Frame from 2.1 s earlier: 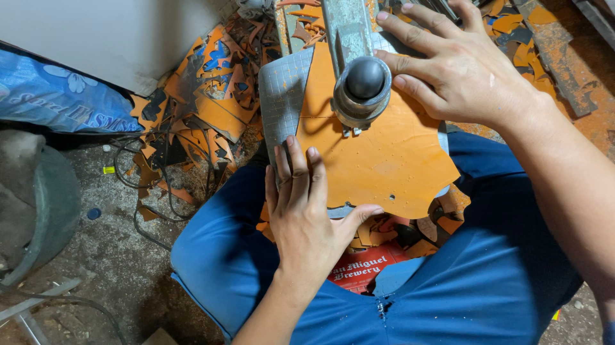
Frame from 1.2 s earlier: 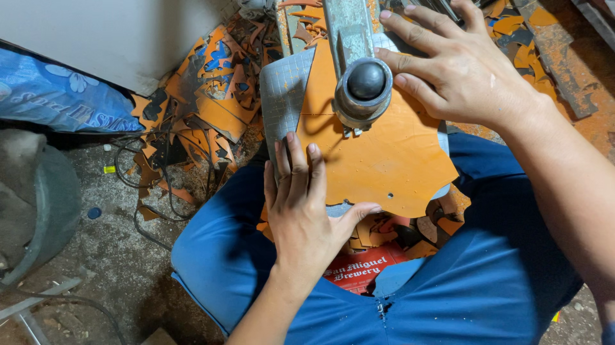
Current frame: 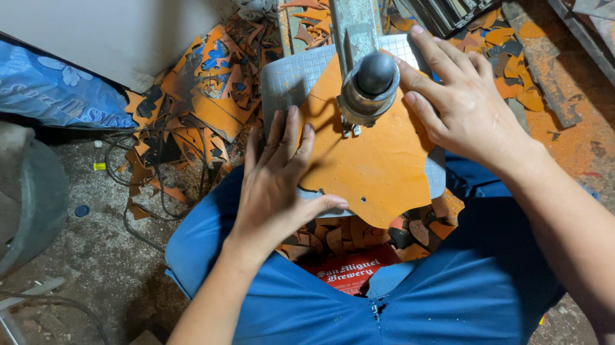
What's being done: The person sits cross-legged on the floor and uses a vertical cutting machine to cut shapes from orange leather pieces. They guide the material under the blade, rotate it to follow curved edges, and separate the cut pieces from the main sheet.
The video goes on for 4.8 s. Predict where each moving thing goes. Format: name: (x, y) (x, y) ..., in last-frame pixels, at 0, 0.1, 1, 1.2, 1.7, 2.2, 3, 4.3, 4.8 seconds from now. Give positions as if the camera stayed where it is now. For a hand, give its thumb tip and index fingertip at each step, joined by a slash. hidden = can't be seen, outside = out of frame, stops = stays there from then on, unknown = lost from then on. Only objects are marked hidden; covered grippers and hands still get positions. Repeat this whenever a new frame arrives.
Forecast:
orange leather sheet with small holes: (367, 144) (365, 145) (355, 145) (355, 144) (355, 143) (356, 142) (354, 142) (355, 141) (345, 150)
left hand: (344, 209)/(308, 127) (339, 209)/(307, 126) (368, 210)/(292, 133) (363, 207)/(293, 123) (348, 203)/(287, 110) (329, 201)/(294, 98) (313, 190)/(299, 83) (318, 204)/(295, 92) (337, 217)/(284, 117)
right hand: (408, 97)/(395, 65) (410, 100)/(396, 67) (416, 122)/(416, 80) (416, 132)/(420, 84) (421, 149)/(422, 102) (417, 165)/(424, 114) (404, 177)/(418, 127) (411, 173)/(418, 123) (414, 163)/(414, 122)

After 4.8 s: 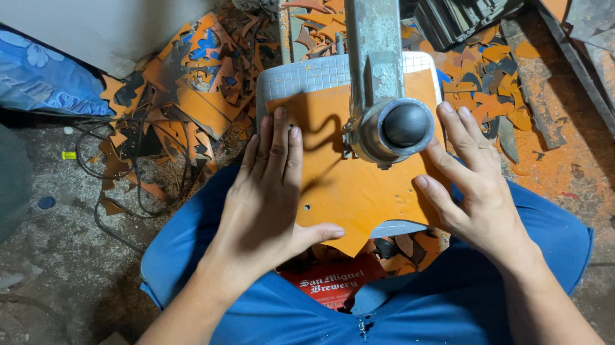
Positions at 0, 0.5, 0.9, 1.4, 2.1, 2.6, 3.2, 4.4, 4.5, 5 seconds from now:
orange leather sheet with small holes: (351, 165) (354, 167) (367, 168) (366, 166) (367, 164) (364, 168) (363, 165) (356, 163) stops
left hand: (338, 235)/(288, 126) (363, 246)/(294, 154) (390, 263)/(318, 193) (387, 281)/(350, 218) (385, 284)/(336, 209) (366, 239)/(298, 170) (342, 200)/(294, 121) (331, 159)/(304, 93) (330, 159)/(305, 92) (328, 152)/(304, 89)
right hand: (421, 182)/(424, 140) (431, 170)/(428, 128) (436, 154)/(425, 118) (436, 142)/(423, 113) (432, 146)/(426, 119) (433, 185)/(430, 154) (421, 218)/(419, 186) (407, 158)/(421, 117) stops

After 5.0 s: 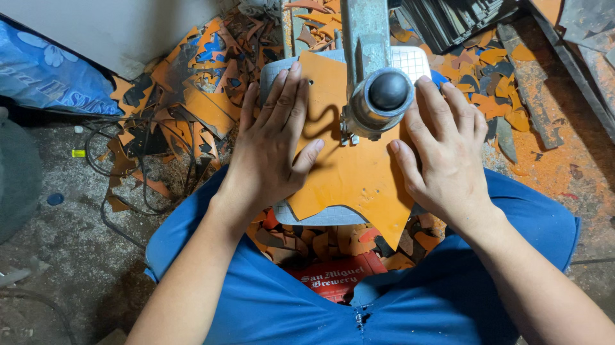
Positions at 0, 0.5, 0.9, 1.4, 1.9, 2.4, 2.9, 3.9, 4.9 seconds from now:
orange leather sheet with small holes: (348, 150) (349, 148) (351, 146) (350, 145) (352, 143) (353, 139) (348, 136) (351, 134) (350, 129)
left hand: (322, 141)/(299, 80) (319, 138)/(299, 84) (318, 142)/(294, 85) (316, 142)/(289, 89) (311, 155)/(291, 102) (315, 171)/(297, 115) (336, 230)/(305, 128) (360, 208)/(311, 139) (356, 195)/(311, 123)
right hand: (397, 146)/(408, 107) (398, 141)/(409, 107) (399, 136)/(407, 97) (395, 156)/(420, 107) (406, 133)/(410, 88) (406, 120)/(402, 79) (406, 120)/(409, 79) (405, 103)/(397, 60) (408, 100)/(403, 58)

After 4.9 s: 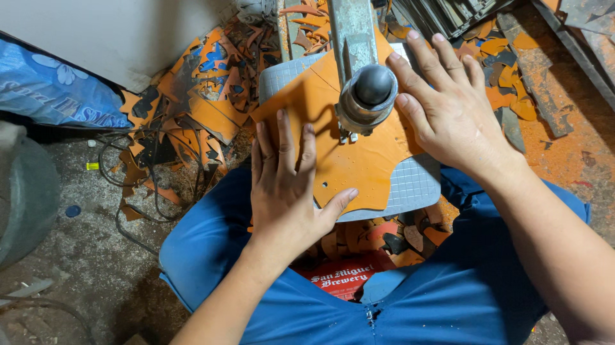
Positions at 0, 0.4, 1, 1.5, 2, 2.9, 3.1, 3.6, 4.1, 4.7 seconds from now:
orange leather sheet with small holes: (344, 129) (344, 127) (343, 123) (344, 119) (345, 116) (348, 112) (348, 113) (350, 109) stops
left hand: (354, 194)/(306, 125) (346, 191)/(305, 119) (337, 180)/(307, 109) (332, 173)/(310, 99) (317, 124)/(295, 75) (311, 96)/(304, 56) (311, 94)/(305, 54) (310, 94)/(304, 61) (320, 148)/(310, 95) (325, 135)/(315, 84)
right hand: (400, 97)/(393, 57) (403, 101)/(399, 60) (402, 109)/(405, 60) (402, 116)/(402, 69) (403, 120)/(414, 71) (404, 125)/(423, 76) (403, 125)/(420, 77) (382, 129)/(391, 77) (380, 126)/(388, 76) (379, 123)/(389, 76)

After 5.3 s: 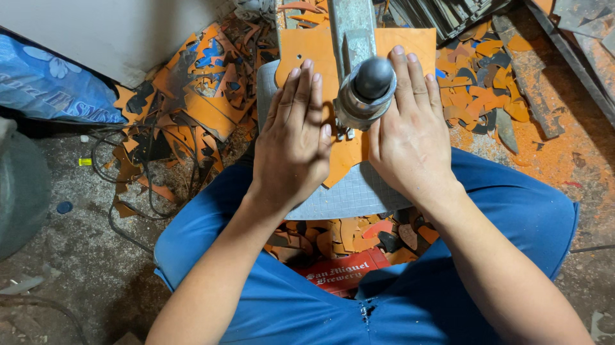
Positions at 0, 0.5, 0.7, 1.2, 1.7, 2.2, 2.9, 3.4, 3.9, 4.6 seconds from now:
orange leather sheet with small holes: (346, 99) (344, 102) (343, 101) (343, 99) (344, 96) (345, 93) (344, 88) (343, 87) (344, 85) (345, 81)
left hand: (318, 129)/(312, 76) (328, 153)/(311, 98) (328, 188)/(305, 124) (329, 187)/(308, 119) (332, 183)/(308, 114) (329, 180)/(311, 106) (321, 172)/(308, 93) (319, 171)/(308, 90) (318, 168)/(309, 87) (314, 160)/(319, 80)
right hand: (379, 115)/(384, 68) (370, 162)/(380, 123) (371, 159)/(380, 121) (371, 157)/(381, 120) (370, 154)/(379, 115) (369, 150)/(376, 111) (363, 151)/(375, 122) (363, 148)/(377, 128) (361, 147)/(377, 130) (368, 150)/(378, 123)

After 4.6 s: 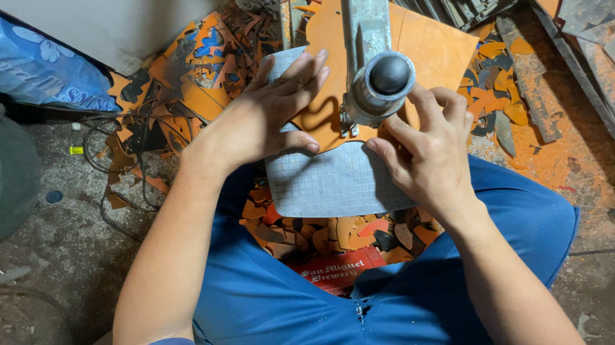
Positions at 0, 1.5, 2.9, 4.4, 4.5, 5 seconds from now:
orange leather sheet with small holes: (351, 75) (345, 71) (305, 68) (286, 170) (290, 173) (316, 223)
orange leather offcut with curved edge: hidden (435, 74) (438, 144) hidden hidden hidden
left hand: (317, 155)/(325, 73) (321, 144)/(314, 82) (303, 157)/(278, 102) (246, 158)/(222, 138) (252, 163)/(229, 144) (274, 230)/(266, 222)
right hand: (371, 147)/(383, 120) (371, 154)/(385, 122) (380, 203)/(397, 167) (343, 254)/(334, 247) (351, 260)/(346, 248) (374, 225)/(371, 180)

